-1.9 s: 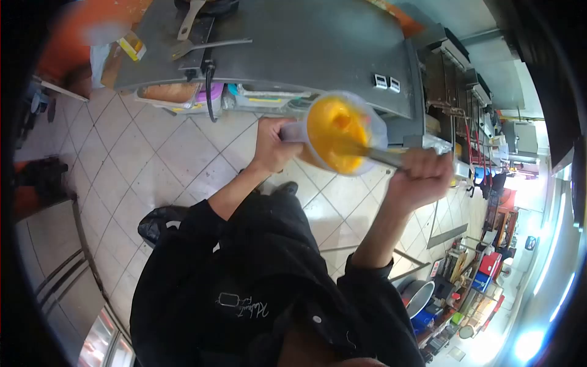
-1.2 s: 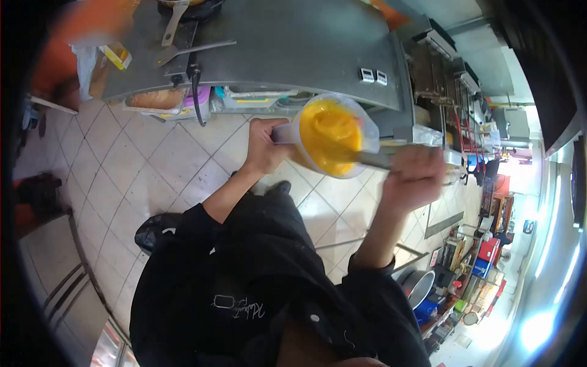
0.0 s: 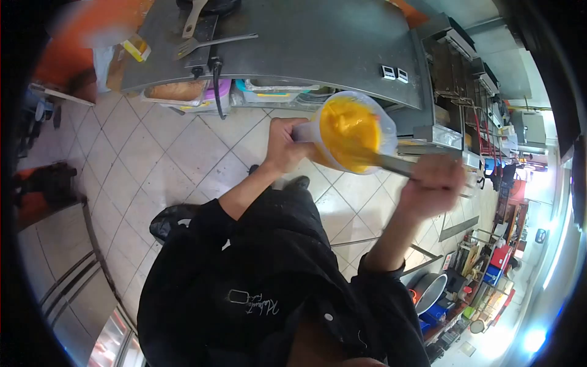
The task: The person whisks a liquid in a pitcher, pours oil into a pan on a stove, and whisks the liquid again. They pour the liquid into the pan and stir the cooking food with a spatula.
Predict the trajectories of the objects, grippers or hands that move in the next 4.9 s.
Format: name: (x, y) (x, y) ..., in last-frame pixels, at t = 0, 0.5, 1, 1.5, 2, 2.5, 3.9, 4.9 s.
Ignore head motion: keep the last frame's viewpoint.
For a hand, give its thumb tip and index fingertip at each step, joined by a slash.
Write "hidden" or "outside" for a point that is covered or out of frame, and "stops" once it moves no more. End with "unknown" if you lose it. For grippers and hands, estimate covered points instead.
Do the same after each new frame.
clear plastic measuring pitcher: (349, 133) (351, 131) (356, 132) (355, 127) (357, 123) (361, 111) (352, 46) (348, 44)
metal whisk: (383, 161) (393, 162) (388, 155) (375, 154) (377, 147) (376, 136) (370, 50) (362, 46)
left hand: (315, 145)/(313, 139) (316, 141)/(317, 134) (320, 143)/(318, 137) (317, 141)/(314, 134) (317, 138)/(321, 127) (320, 120)/(328, 105) (336, 56)/(332, 51) (337, 56)/(330, 58)
right hand: (454, 161)/(436, 180) (455, 168)/(437, 185) (444, 161)/(427, 176) (442, 156)/(424, 176) (448, 158)/(426, 173) (435, 144)/(416, 147) (398, 39)/(391, 48) (395, 30)/(391, 40)

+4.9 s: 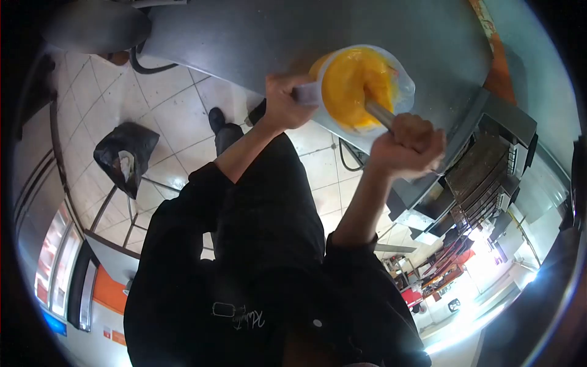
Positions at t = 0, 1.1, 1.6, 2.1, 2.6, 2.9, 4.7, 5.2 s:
metal whisk: (380, 113) (363, 105) (325, 68) (325, 68) (325, 68) (325, 68) (383, 123) (367, 116)
left hand: (322, 97)/(306, 94) (312, 105)/(312, 92) (309, 102)/(313, 78) (281, 109)/(283, 70) (231, 132)/(237, 112) (263, 124)/(262, 85) (319, 98)/(315, 95) (315, 101)/(308, 103)
right hand: (459, 152)/(433, 161) (357, 128)/(368, 118) (503, 303)/(520, 292) (356, 221)/(367, 223) (394, 221)/(411, 206) (406, 166)/(437, 134) (443, 159)/(414, 168) (439, 160)/(412, 161)

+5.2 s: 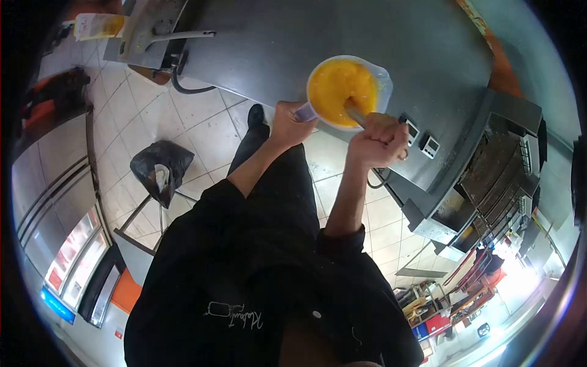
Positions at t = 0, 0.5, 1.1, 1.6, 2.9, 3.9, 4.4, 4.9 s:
metal whisk: (358, 116) (367, 121) (361, 116) (377, 121) (366, 112) (365, 106) (373, 109) (385, 110)
right hand: (419, 140)/(395, 144) (427, 141)/(405, 143) (425, 140)/(403, 139) (436, 147)/(414, 153) (424, 127)/(402, 136) (417, 126)/(398, 124) (429, 116)/(410, 129) (449, 139)/(430, 149)

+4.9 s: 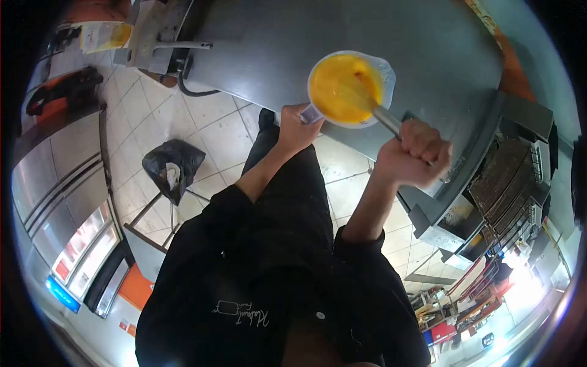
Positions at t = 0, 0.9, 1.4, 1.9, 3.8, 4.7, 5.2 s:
clear plastic measuring pitcher: (348, 90) (348, 89) (347, 87) (346, 87) (122, 26) outside hidden
metal whisk: (382, 114) (381, 107) (367, 102) (368, 108) hidden hidden hidden
left hand: (325, 108)/(319, 113) (322, 110)/(319, 113) (324, 109)/(319, 113) (326, 108)/(321, 110) (104, 72)/(103, 64) unknown
right hand: (447, 146)/(426, 156) (444, 136)/(422, 146) (425, 122)/(406, 134) (428, 122)/(408, 135) unknown

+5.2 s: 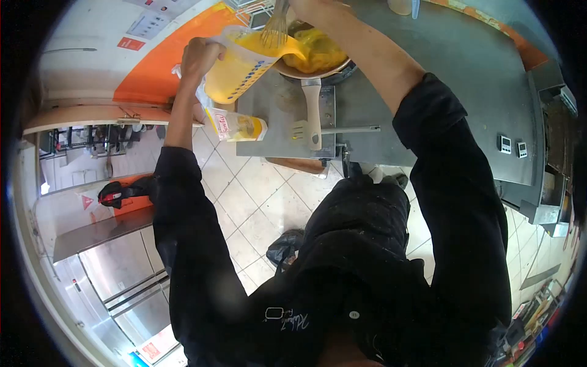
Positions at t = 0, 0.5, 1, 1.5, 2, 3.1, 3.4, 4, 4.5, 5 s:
clear plastic measuring pitcher: (243, 62) (242, 39) (253, 10) outside outside (235, 35) (241, 39) (221, 103) (402, 102) (455, 16)
metal whisk: (277, 23) (295, 12) (297, 9) outside outside outside outside (187, 51) (347, 94) (451, 16)
left hand: (219, 51)/(215, 54) (236, 16)/(229, 14) outside outside outside (214, 45)/(213, 47) (222, 59)/(216, 67) (211, 142)/(211, 154) (386, 137)/(377, 150) (453, 26)/(451, 27)

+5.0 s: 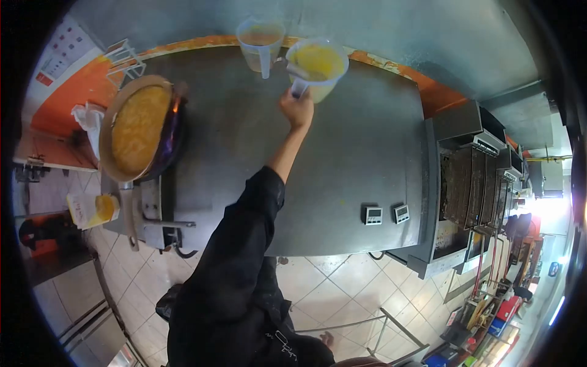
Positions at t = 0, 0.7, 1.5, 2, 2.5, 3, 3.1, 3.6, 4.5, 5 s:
clear plastic measuring pitcher: (317, 69) (300, 53) stops
metal whisk: (303, 72) (293, 54) (284, 36) stops
slotted metal spatula: (165, 224) (165, 224) (165, 224) (167, 222) (229, 252) (239, 248) (208, 234) (105, 188) (120, 125) (139, 145)
left hand: (306, 86)/(303, 87) (312, 81)/(293, 75) (178, 282)/(176, 276) (165, 251)/(164, 250) (149, 240)/(159, 236) (156, 232)/(173, 223) (154, 231)/(171, 222) (171, 250)/(176, 250) (169, 252)/(165, 248) (168, 264)/(167, 259)
right hand: (327, 332)/(327, 329) (353, 321)/(351, 319) (207, 268)/(198, 260) (178, 227)/(171, 217) (237, 283)/(239, 273) (243, 287)/(250, 275) (219, 278)/(225, 263) (106, 187)/(109, 175) (131, 118)/(134, 113) (153, 133)/(155, 129)

